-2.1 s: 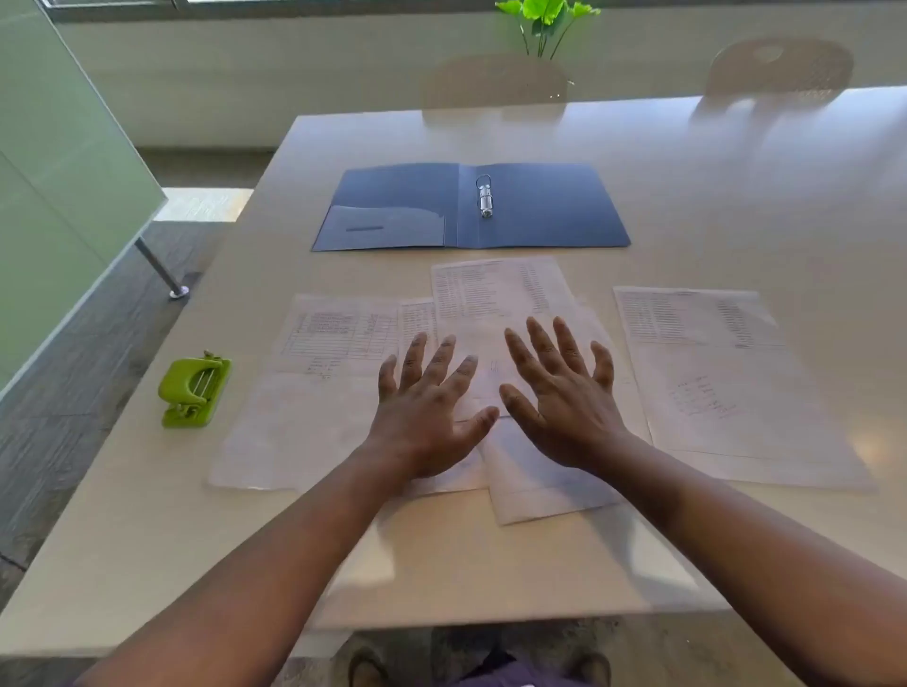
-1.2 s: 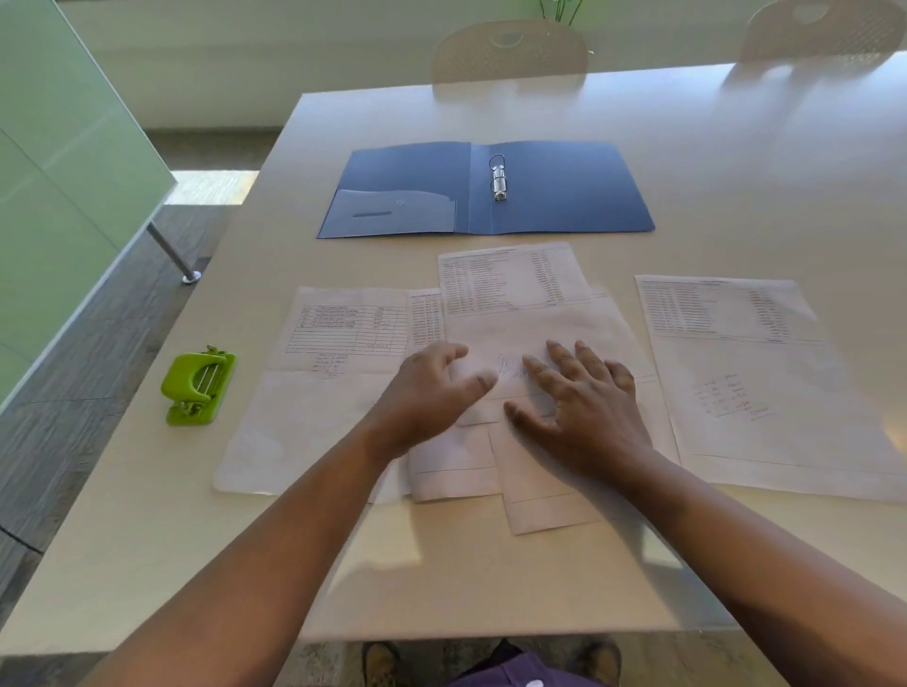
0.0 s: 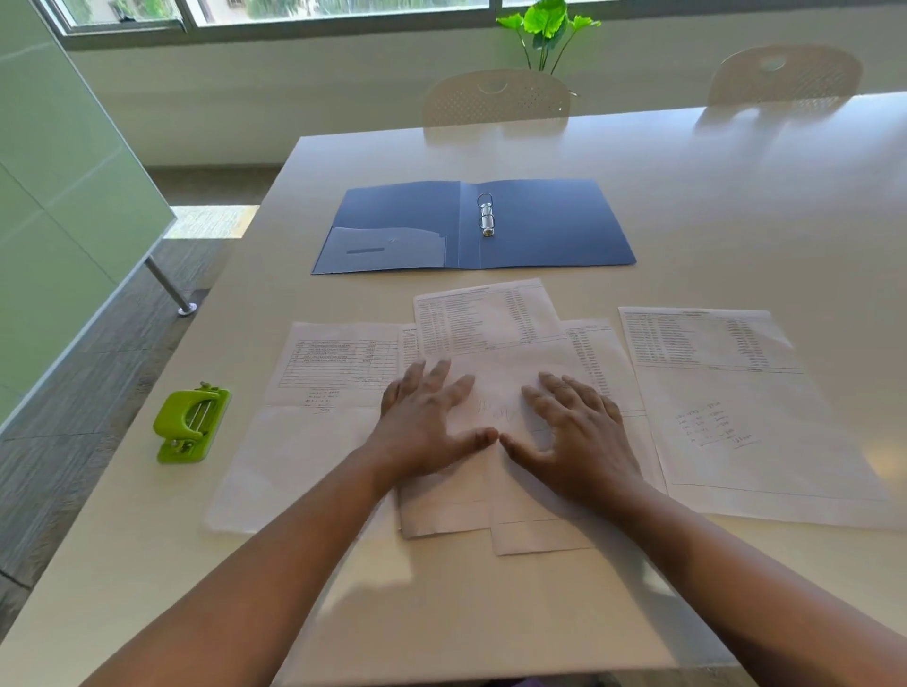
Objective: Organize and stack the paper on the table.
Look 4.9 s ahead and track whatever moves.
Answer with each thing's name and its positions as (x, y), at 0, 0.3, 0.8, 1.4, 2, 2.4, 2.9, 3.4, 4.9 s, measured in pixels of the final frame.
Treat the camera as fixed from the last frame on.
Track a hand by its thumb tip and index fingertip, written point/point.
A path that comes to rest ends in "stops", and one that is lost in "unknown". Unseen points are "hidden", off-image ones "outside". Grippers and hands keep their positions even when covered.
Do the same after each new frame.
printed paper sheet: (496, 361) (495, 365) (495, 363) (524, 336) (505, 367) (504, 369) (506, 369) (508, 367) (543, 298)
printed paper sheet: (320, 418) (320, 418) (320, 418) (320, 418) (320, 418) (320, 418) (318, 426) (302, 422) (386, 339)
left hand: (497, 428)/(469, 368) (493, 431)/(466, 374) (493, 431)/(466, 372) (446, 381)/(421, 340) (394, 384)/(378, 351) (361, 384)/(289, 364) (365, 385)/(283, 363) (325, 373)/(294, 317) (347, 296)/(345, 281)
right hand: (504, 434)/(529, 381) (530, 395)/(568, 347) (535, 353)/(560, 348) (588, 333)/(581, 347) (567, 362)/(563, 383) (567, 368)/(561, 382) (568, 366)/(560, 380) (569, 365)/(563, 381) (603, 330)/(591, 325)

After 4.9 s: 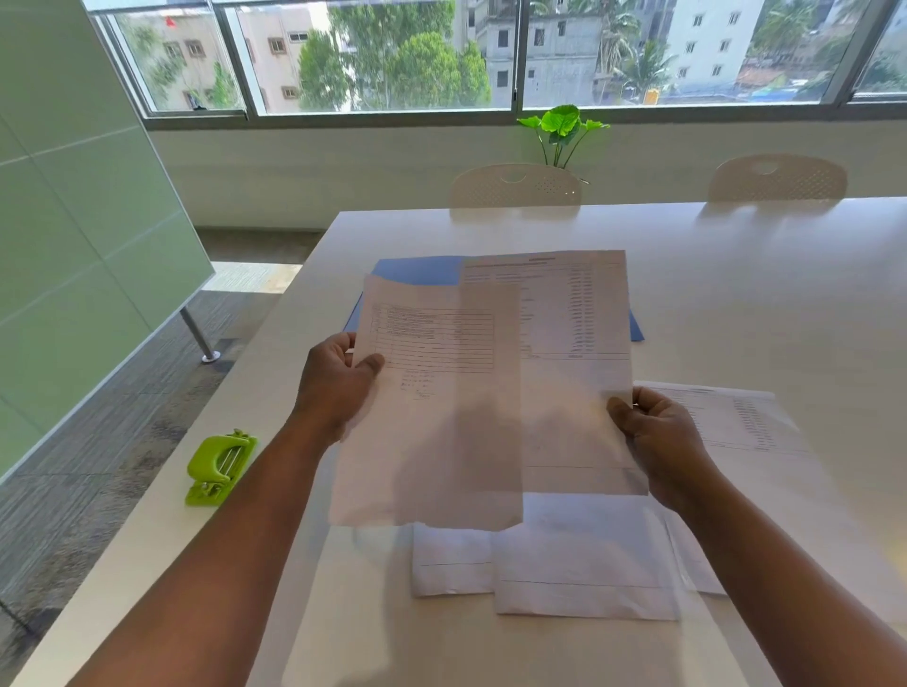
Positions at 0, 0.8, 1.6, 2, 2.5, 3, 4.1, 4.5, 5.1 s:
printed paper sheet: (556, 368) (534, 375) (496, 341) (513, 354) (516, 353) (514, 363) (542, 450) (554, 459) (548, 457)
printed paper sheet: (432, 401) (399, 397) (375, 277) hidden hidden hidden hidden hidden hidden
printed paper sheet: (758, 475) (758, 475) (758, 475) (758, 475) (758, 475) (758, 475) (758, 475) (764, 494) (793, 508)
left hand: (378, 357)/(377, 343) (377, 341)/(388, 333) (416, 319)/(413, 311) (439, 342)/(445, 331) (439, 351)/(449, 337) (442, 374)/(452, 361) (486, 428)/(502, 429) (494, 442)/(508, 442) (485, 445)/(495, 441)
right hand: (611, 401)/(600, 396) (604, 403)/(593, 401) (554, 370)/(557, 356) (546, 385)/(552, 360) (546, 392)/(547, 365) (543, 399)/(544, 375) (723, 457)/(743, 440) (728, 468)/(808, 454) (747, 484)/(783, 471)

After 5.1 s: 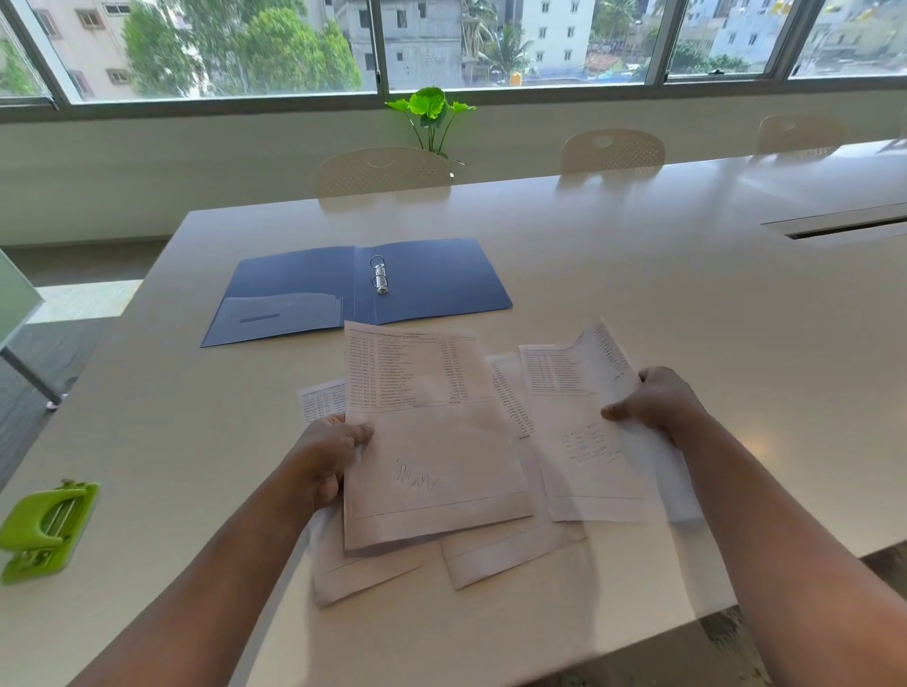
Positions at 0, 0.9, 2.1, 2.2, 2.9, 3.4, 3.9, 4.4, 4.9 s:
printed paper sheet: (432, 432) (391, 428) (327, 353) (323, 350) hidden hidden hidden hidden hidden
printed paper sheet: (602, 429) (554, 442) (407, 387) (401, 385) (352, 332) (362, 349) (359, 350) (381, 428) (381, 414)
printed paper sheet: (513, 547) (513, 547) (513, 547) (513, 547) (513, 547) (513, 547) (513, 547) (513, 547) (480, 453)
left hand: (368, 434)/(379, 428) (328, 423)/(341, 419) (336, 384)/(352, 372) (334, 372)/(353, 363) (312, 335)/(327, 326) (334, 361)/(336, 345) (333, 368)/(333, 352) (343, 425)/(346, 418) (338, 415)/(341, 408)
right hand: (600, 418)/(626, 401) (600, 393)/(600, 395) (507, 349)/(502, 354) (498, 350)/(495, 354) (456, 332)/(456, 313) (450, 366)/(444, 344) (462, 348)/(454, 352) (498, 426)/(536, 403) (492, 425)/(530, 396)

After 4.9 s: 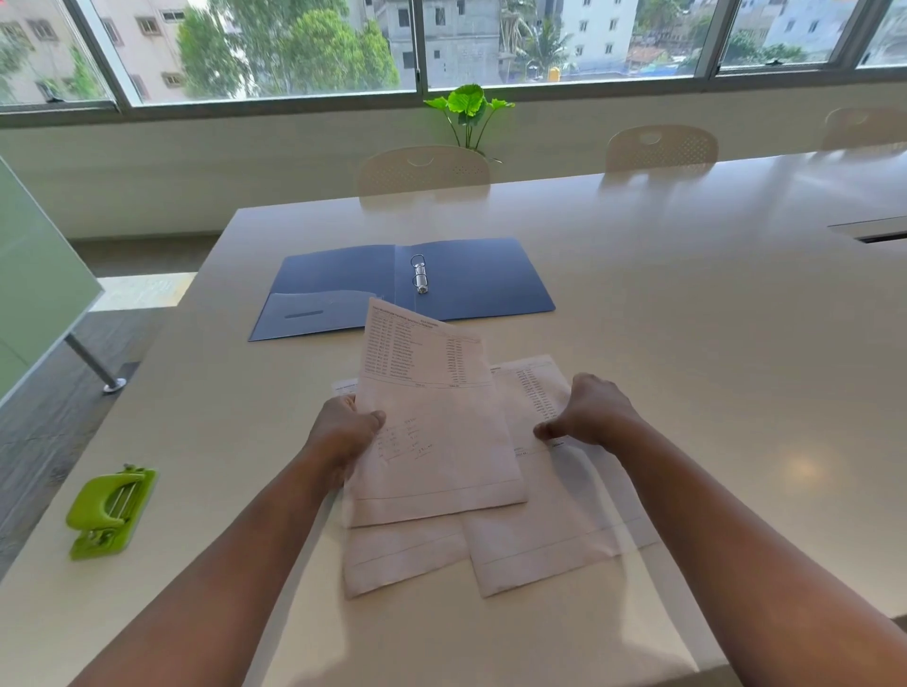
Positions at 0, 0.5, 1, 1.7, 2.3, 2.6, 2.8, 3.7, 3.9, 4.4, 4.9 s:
printed paper sheet: (431, 418) (421, 407) (419, 404) (390, 391) (380, 425) (372, 311) (366, 300) hidden hidden hidden hidden
printed paper sheet: (550, 472) (531, 448) (548, 429) (524, 385) (458, 385) (448, 378) (445, 369) (429, 341) (423, 320) (424, 325) (426, 334)
left hand: (380, 414)/(383, 407) (372, 405)/(374, 397) (371, 405)/(373, 397) (356, 395)/(360, 384) (380, 385)/(397, 374) (388, 348)/(404, 361) (394, 370)/(395, 364) (382, 353)/(380, 343) (374, 344)/(371, 325) (367, 334)/(369, 319) (378, 360)/(381, 346)
right hand: (535, 432)/(575, 404) (521, 420)/(566, 385) (584, 375)/(577, 380) (584, 347)/(577, 350) (536, 341)/(530, 343) (524, 346)/(527, 338) (519, 337)/(523, 329) (496, 348)/(498, 325) (493, 335)/(496, 315) (490, 354)/(482, 333) (487, 378)/(475, 354)

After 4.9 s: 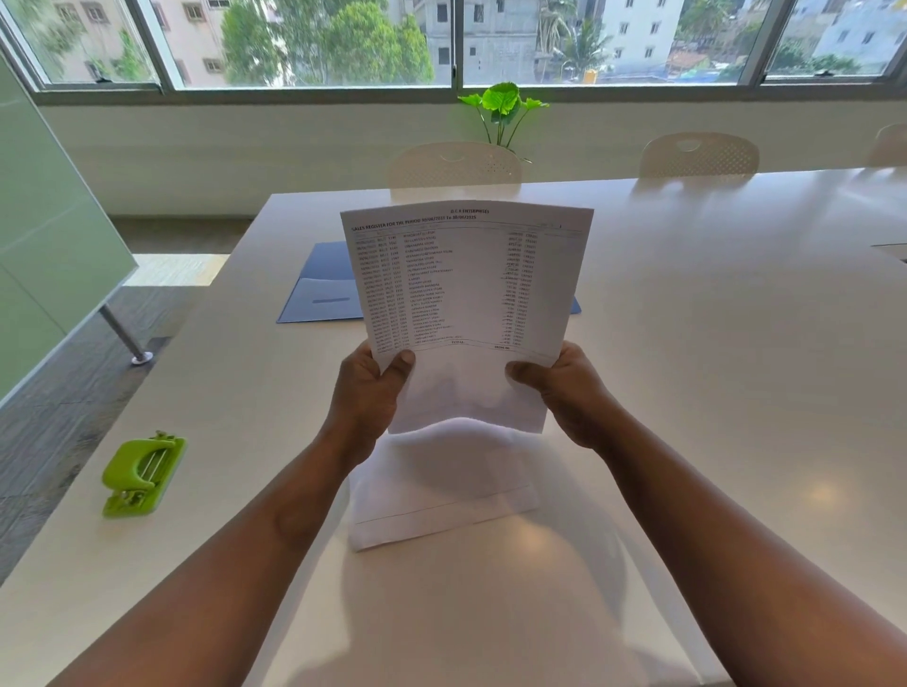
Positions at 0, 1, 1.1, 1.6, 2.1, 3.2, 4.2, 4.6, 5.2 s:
printed paper sheet: (466, 320) (483, 378) (485, 389) (459, 413) (460, 411) (461, 406) (514, 374) hidden hidden
printed paper sheet: (439, 475) (439, 475) (439, 475) (366, 454) (370, 446) (367, 433) (393, 382) (432, 383) (436, 399)
left hand: (405, 348)/(408, 334) (396, 410)/(377, 391) (383, 412)/(354, 391) (361, 408)/(332, 388) (373, 396)/(370, 404) (376, 398)/(354, 363) (354, 334)/(353, 297) (361, 368)/(360, 354) (378, 377)/(374, 356)
right hand: (511, 373)/(501, 348) (530, 371)/(522, 381) (530, 380)/(523, 384) (504, 397)/(501, 406) (505, 399)/(501, 409) (506, 395)/(503, 403) (502, 389)/(498, 392) (514, 366)/(498, 364) (491, 388)/(482, 369)

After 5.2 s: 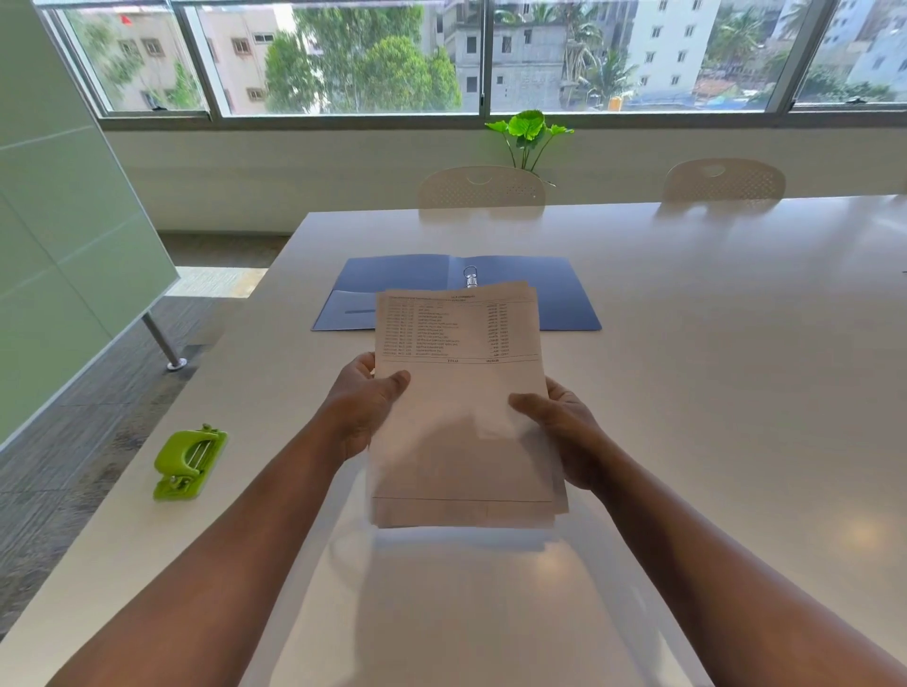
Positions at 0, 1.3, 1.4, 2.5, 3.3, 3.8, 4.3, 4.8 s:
printed paper sheet: (462, 399) (471, 344) (470, 338) (476, 340) (471, 341) (477, 336) (478, 337) (471, 341)
left hand: (406, 382)/(404, 362) (409, 354)/(408, 333) (405, 347)/(406, 326) (421, 405)/(425, 387) (401, 362)/(406, 337) (404, 369)/(403, 340) (409, 396)/(411, 366) (413, 418)/(415, 390)
right hand: (513, 395)/(505, 378) (523, 388)/(504, 363) (526, 385)/(504, 359) (516, 376)/(510, 368) (514, 386)/(505, 376) (519, 396)/(505, 372) (521, 405)/(506, 383) (516, 385)/(507, 376)

